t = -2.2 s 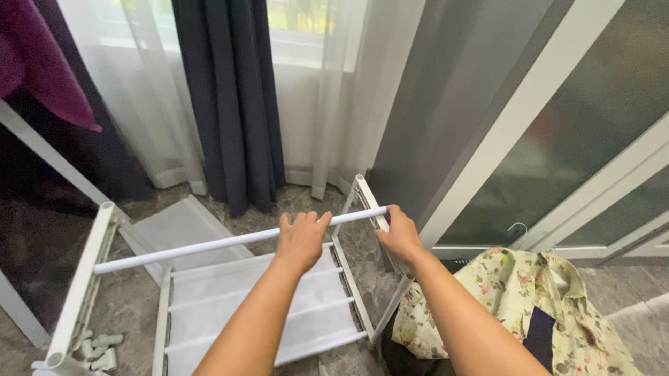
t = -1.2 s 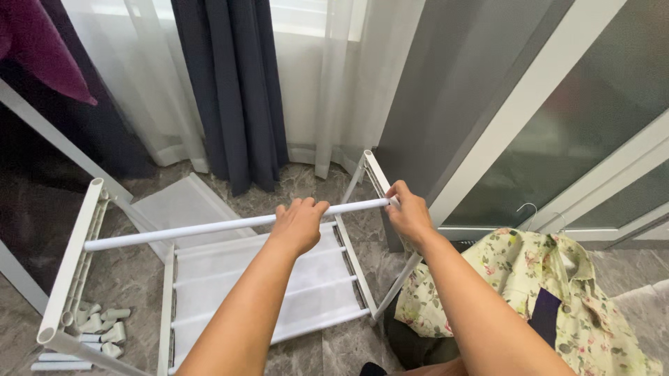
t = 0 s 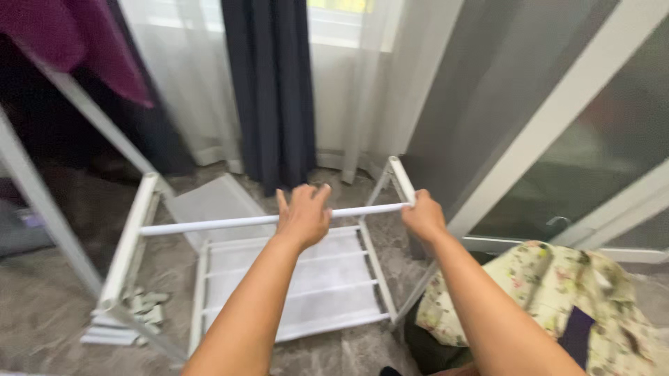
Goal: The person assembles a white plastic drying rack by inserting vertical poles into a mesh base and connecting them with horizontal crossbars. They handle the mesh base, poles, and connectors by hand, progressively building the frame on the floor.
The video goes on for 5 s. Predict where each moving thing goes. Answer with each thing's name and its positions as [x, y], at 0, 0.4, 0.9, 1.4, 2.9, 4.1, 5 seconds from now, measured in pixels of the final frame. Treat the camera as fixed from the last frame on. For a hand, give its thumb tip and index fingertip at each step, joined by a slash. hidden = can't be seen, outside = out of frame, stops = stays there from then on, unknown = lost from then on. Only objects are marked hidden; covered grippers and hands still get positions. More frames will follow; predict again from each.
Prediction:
white fabric shelf panel: [217, 205] [217, 205] [217, 205] [217, 205] [219, 184] [297, 242] [294, 173]
left hand: [327, 213]/[325, 187] [111, 216]/[122, 237] [104, 220]/[128, 241] [246, 269]/[247, 265] [196, 230]/[197, 232] [221, 243]/[234, 254] [209, 217]/[212, 206]
right hand: [405, 205]/[417, 194] [402, 202]/[412, 197] [405, 204]/[411, 202] [298, 256]/[293, 256] [254, 174]/[255, 173] [326, 229]/[330, 225] [348, 204]/[348, 206]

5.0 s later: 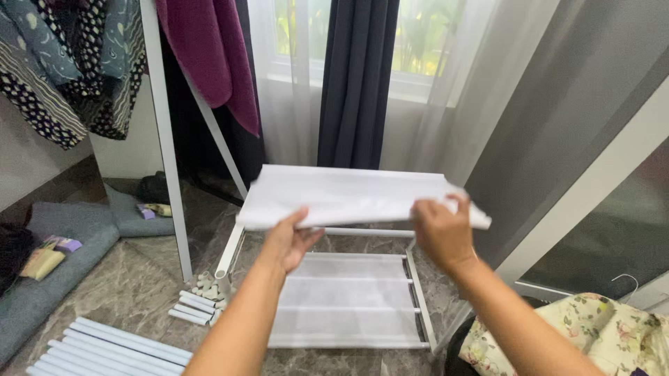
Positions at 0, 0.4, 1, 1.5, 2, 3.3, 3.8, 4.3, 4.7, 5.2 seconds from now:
white fabric shelf panel: [355, 196] [350, 251] [349, 241] [363, 230] stops
long white pole: hidden hidden hidden hidden hidden [147, 321] [77, 181] [283, 84] [472, 99] [509, 135]
left hand: [305, 209]/[305, 203] [300, 252]/[300, 250] [299, 258]/[301, 260] [227, 230]/[230, 228] [153, 330]/[155, 328] [156, 346]/[155, 344] [126, 252]/[122, 242] [277, 177]/[275, 161] [362, 226]/[354, 223] [401, 260]/[388, 265]
right hand: [415, 209]/[415, 211] [393, 263]/[390, 259] [361, 256]/[359, 246] [237, 244]/[232, 239] [178, 325]/[172, 326] [187, 335]/[188, 330] [134, 277]/[135, 266] [268, 184]/[279, 165] [418, 172]/[435, 152] [467, 184]/[479, 169]

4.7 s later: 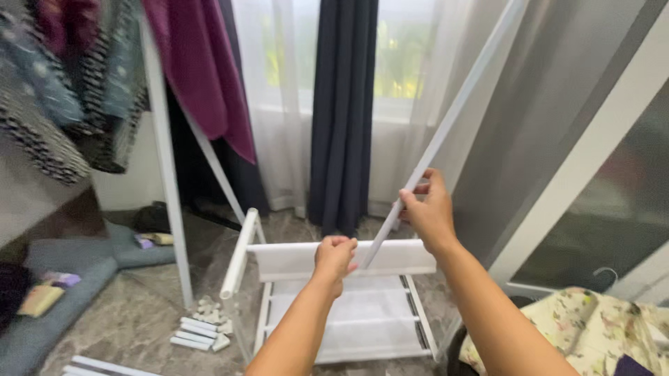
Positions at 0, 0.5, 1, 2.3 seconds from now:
white fabric shelf panel: [343, 258] [343, 258] [322, 262] [330, 247]
long white pole: [447, 123] [486, 152] [506, 159] [592, 205]
left hand: [356, 243]/[348, 240] [396, 272]/[385, 278] [397, 250]/[393, 253] [402, 223]/[403, 225]
right hand: [403, 192]/[418, 171] [451, 198]/[462, 183] [479, 200]/[491, 182] [565, 205]/[582, 201]

